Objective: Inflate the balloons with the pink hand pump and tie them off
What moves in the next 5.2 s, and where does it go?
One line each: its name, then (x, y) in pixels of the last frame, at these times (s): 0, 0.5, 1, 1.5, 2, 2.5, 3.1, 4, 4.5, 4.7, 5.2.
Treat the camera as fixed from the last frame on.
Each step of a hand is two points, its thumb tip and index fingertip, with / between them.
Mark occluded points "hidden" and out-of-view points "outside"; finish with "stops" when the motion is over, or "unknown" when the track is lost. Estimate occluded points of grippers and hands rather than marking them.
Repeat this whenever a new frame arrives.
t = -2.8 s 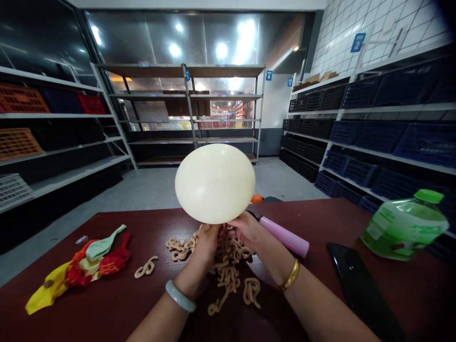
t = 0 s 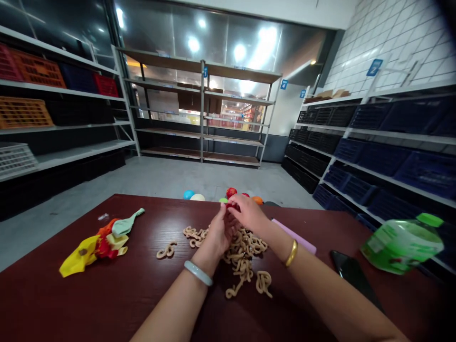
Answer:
red Hello Kitty balloon: (231, 207) (208, 210) (211, 204) (203, 208) (212, 209) (208, 211) (209, 212) (198, 205) (172, 198) (194, 199) (161, 194)
pink hand pump: (291, 235) (277, 222) (266, 218) (258, 229) (258, 228) (256, 230) (254, 233) (258, 235) (264, 231) (257, 235) (258, 233)
left hand: (225, 202)/(235, 207) (218, 204)/(221, 202) (212, 204)/(214, 199) (211, 202)/(214, 199) (223, 204)/(226, 203) (233, 205)/(232, 207) (228, 203)/(229, 207) (233, 205)/(234, 211) (212, 199)/(213, 204) (235, 205)/(234, 211) (204, 195)/(204, 199)
right hand: (230, 209)/(227, 206) (261, 222)/(264, 212) (267, 226)/(268, 215) (257, 233)/(259, 223) (257, 234)/(259, 224) (254, 237)/(255, 225) (248, 241)/(249, 221) (251, 236)/(253, 225) (257, 234)/(260, 225) (251, 237)/(252, 223) (254, 237)/(255, 227)

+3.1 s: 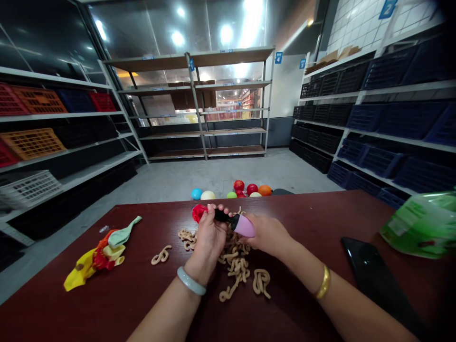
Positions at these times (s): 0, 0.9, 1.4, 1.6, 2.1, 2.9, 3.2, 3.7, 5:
red Hello Kitty balloon: (199, 213) (185, 208) (160, 205) (182, 203) (149, 203) (174, 203) (153, 211) (178, 215) (152, 211)
pink hand pump: (253, 228) (256, 229) (263, 225) (255, 230) (256, 228) (253, 228) (260, 227) (256, 230) (265, 220)
left hand: (212, 203)/(214, 207) (217, 205)/(219, 210) (195, 200)/(197, 206) (218, 205)/(218, 211) (187, 197)/(187, 202) (211, 201)/(211, 207) (190, 196)/(191, 204) (223, 207)/(222, 212) (194, 198)/(195, 203)
right hand: (242, 240)/(242, 218) (244, 233)/(247, 221) (251, 230)/(255, 220) (244, 235)/(246, 220) (247, 235)/(250, 222) (242, 234)/(246, 220) (249, 235)/(253, 222) (244, 235)/(247, 221) (254, 226)/(258, 217)

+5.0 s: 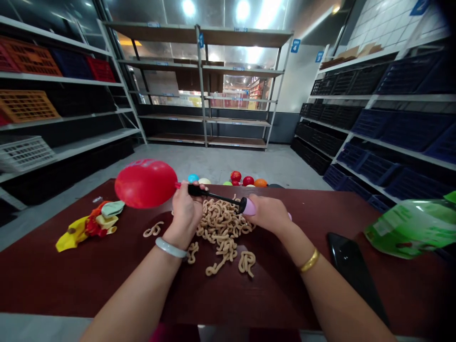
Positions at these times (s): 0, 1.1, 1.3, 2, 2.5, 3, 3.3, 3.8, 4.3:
red Hello Kitty balloon: (146, 184) (147, 192) (164, 189) (142, 176) (173, 186) (141, 184) (168, 193) (131, 179) (158, 188)
pink hand pump: (257, 209) (258, 211) (254, 214) (255, 213) (248, 216) (260, 210) (253, 214) (256, 210) (252, 214)
left hand: (190, 178)/(190, 183) (191, 181)/(191, 186) (207, 188)/(208, 193) (188, 179)/(186, 184) (219, 192)/(218, 197) (188, 179)/(190, 184) (214, 189)/(215, 194) (186, 176)/(188, 183) (211, 189)/(213, 195)
right hand: (246, 212)/(251, 205) (248, 218)/(253, 209) (244, 221)/(250, 212) (244, 221)/(249, 212) (235, 222)/(239, 209) (247, 215)/(253, 206) (242, 217)/(248, 207) (241, 214)/(250, 205) (240, 218)/(246, 208)

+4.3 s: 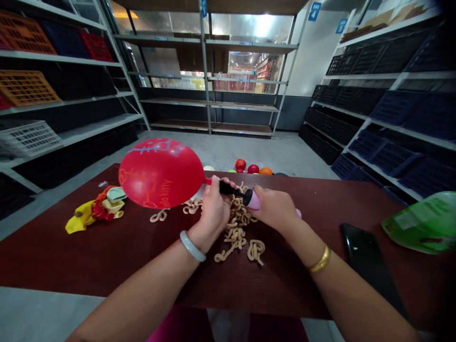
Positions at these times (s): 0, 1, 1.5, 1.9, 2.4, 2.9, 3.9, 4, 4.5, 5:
red Hello Kitty balloon: (162, 173) (156, 185) (137, 160) (141, 181) (159, 163) (131, 167) (123, 159) (132, 168) (163, 181) (165, 180)
pink hand pump: (262, 202) (268, 201) (262, 201) (274, 199) (259, 203) (271, 198) (271, 197) (270, 198) (262, 203) (259, 206)
left hand: (219, 175)/(221, 181) (213, 172)/(218, 177) (203, 166)/(205, 171) (197, 164)/(199, 170) (221, 174)/(223, 181) (187, 162)/(189, 168) (189, 162)/(188, 167) (193, 163)/(193, 169) (226, 179)/(231, 185) (221, 179)/(225, 182)
right hand: (248, 206)/(255, 196) (252, 205)/(259, 196) (247, 207)/(253, 197) (257, 205)/(263, 197) (242, 207)/(248, 194) (254, 203)/(261, 193) (254, 201)/(260, 193) (254, 203)/(261, 194) (246, 207)/(251, 195) (245, 207)/(238, 190)

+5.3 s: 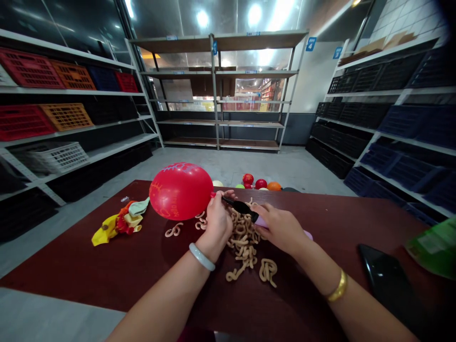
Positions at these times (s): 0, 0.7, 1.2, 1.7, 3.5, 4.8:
red Hello Kitty balloon: (181, 191) (208, 162) (215, 159) (207, 162) (238, 167) (228, 154)
pink hand pump: (271, 223) (304, 212) (308, 217) (324, 233) stops
left hand: (223, 192)/(224, 194) (219, 189)/(220, 198) (215, 181)/(215, 188) (211, 181)/(211, 188) unknown
right hand: (257, 224)/(252, 208) (289, 213)/(292, 204) (289, 215)/(296, 209) (270, 200)/(268, 201) (240, 198)/(240, 204) (239, 203)/(229, 203)

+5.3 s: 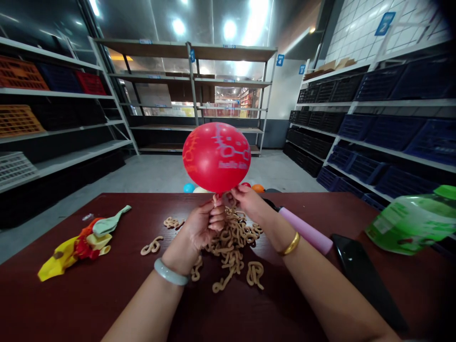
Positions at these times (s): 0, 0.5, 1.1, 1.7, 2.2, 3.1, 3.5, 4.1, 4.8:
red Hello Kitty balloon: (217, 158) (219, 169) (220, 171) (213, 168) (210, 168) (212, 166) (213, 167) (206, 160) (201, 157)
beige balloon clip: (234, 197) (212, 201) (217, 206) (220, 203) (217, 203) (214, 203) (216, 203) stops
right hand: (228, 193)/(223, 197) (217, 204)/(218, 207) (219, 200)/(218, 200) (224, 196)/(223, 199) (221, 197)/(219, 195) (220, 197)/(217, 201) (221, 198)/(221, 201) (217, 195)/(218, 196) (219, 194)/(221, 194)

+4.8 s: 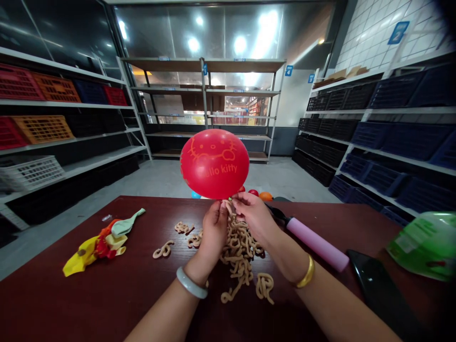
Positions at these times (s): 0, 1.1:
red Hello Kitty balloon: (214, 164) (220, 175)

